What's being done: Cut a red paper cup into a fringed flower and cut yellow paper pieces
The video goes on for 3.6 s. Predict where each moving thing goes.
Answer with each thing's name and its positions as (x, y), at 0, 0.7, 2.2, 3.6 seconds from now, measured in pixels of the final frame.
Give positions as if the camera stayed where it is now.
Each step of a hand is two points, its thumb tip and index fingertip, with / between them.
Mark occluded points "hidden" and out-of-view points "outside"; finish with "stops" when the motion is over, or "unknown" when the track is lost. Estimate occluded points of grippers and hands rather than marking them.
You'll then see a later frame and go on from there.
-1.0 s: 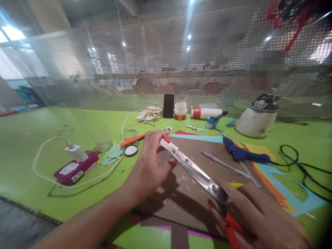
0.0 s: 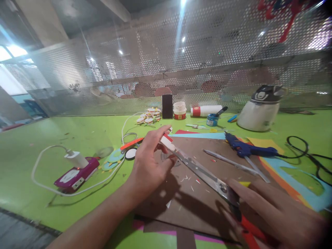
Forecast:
left hand: (175, 156)/(170, 127) (183, 160)/(172, 129) (185, 162)/(175, 132) (174, 157)/(178, 133)
right hand: (234, 215)/(222, 187) (247, 215)/(225, 185) (248, 216)/(229, 186) (248, 210)/(229, 188)

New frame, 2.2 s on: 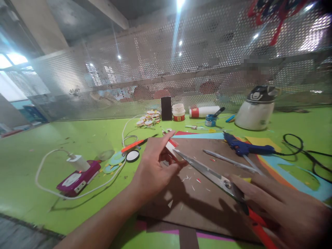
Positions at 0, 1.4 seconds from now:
left hand: (185, 161)/(174, 132) (174, 158)/(178, 134)

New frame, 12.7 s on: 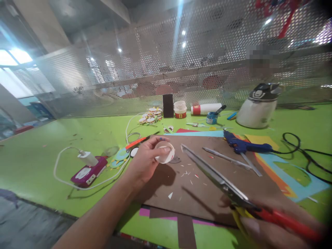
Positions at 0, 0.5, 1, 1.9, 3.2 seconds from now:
red and white paper cup base: (164, 152) (163, 160) (162, 163) (175, 191) (189, 168)
large scissors with red and yellow handles: hidden hidden (225, 181) hidden (250, 216)
left hand: (173, 149)/(168, 142) (169, 153)/(172, 143) (171, 156)/(181, 145) unknown

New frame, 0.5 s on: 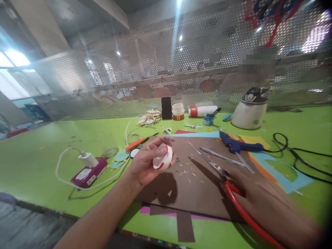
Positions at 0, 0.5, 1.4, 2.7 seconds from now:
red and white paper cup base: (163, 158) (163, 161) (175, 185) (188, 165)
large scissors with red and yellow handles: hidden (221, 178) hidden (241, 204)
left hand: (169, 151)/(172, 142) (171, 154)/(180, 144) unknown

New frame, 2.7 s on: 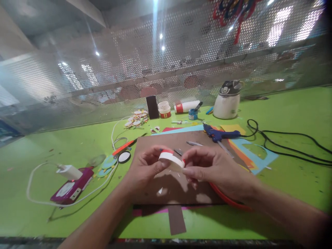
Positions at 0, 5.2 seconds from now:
red and white paper cup base: (171, 160) (164, 155)
left hand: (169, 163)/(171, 156) (169, 163)/(174, 148)

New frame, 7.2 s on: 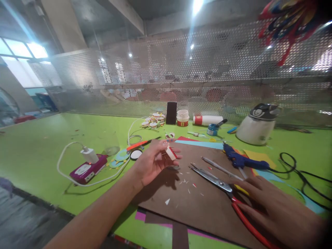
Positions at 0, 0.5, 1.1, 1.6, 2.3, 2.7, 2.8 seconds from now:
red and white paper cup base: (170, 153) (181, 161) (180, 160) (187, 165) stops
large scissors with red and yellow handles: (227, 188) (273, 237) stops
left hand: (167, 144)/(173, 143) (188, 178)/(188, 152) (187, 177)/(189, 150) (190, 186)/(190, 147) (181, 155)/(199, 165) (180, 153)/(198, 164) (180, 152)/(197, 160)
right hand: (237, 199)/(229, 184) (224, 174)/(241, 196) (200, 153)/(202, 163) (197, 167)/(192, 175) (197, 167)/(200, 177) (195, 169)/(194, 176) (195, 168)/(194, 176)

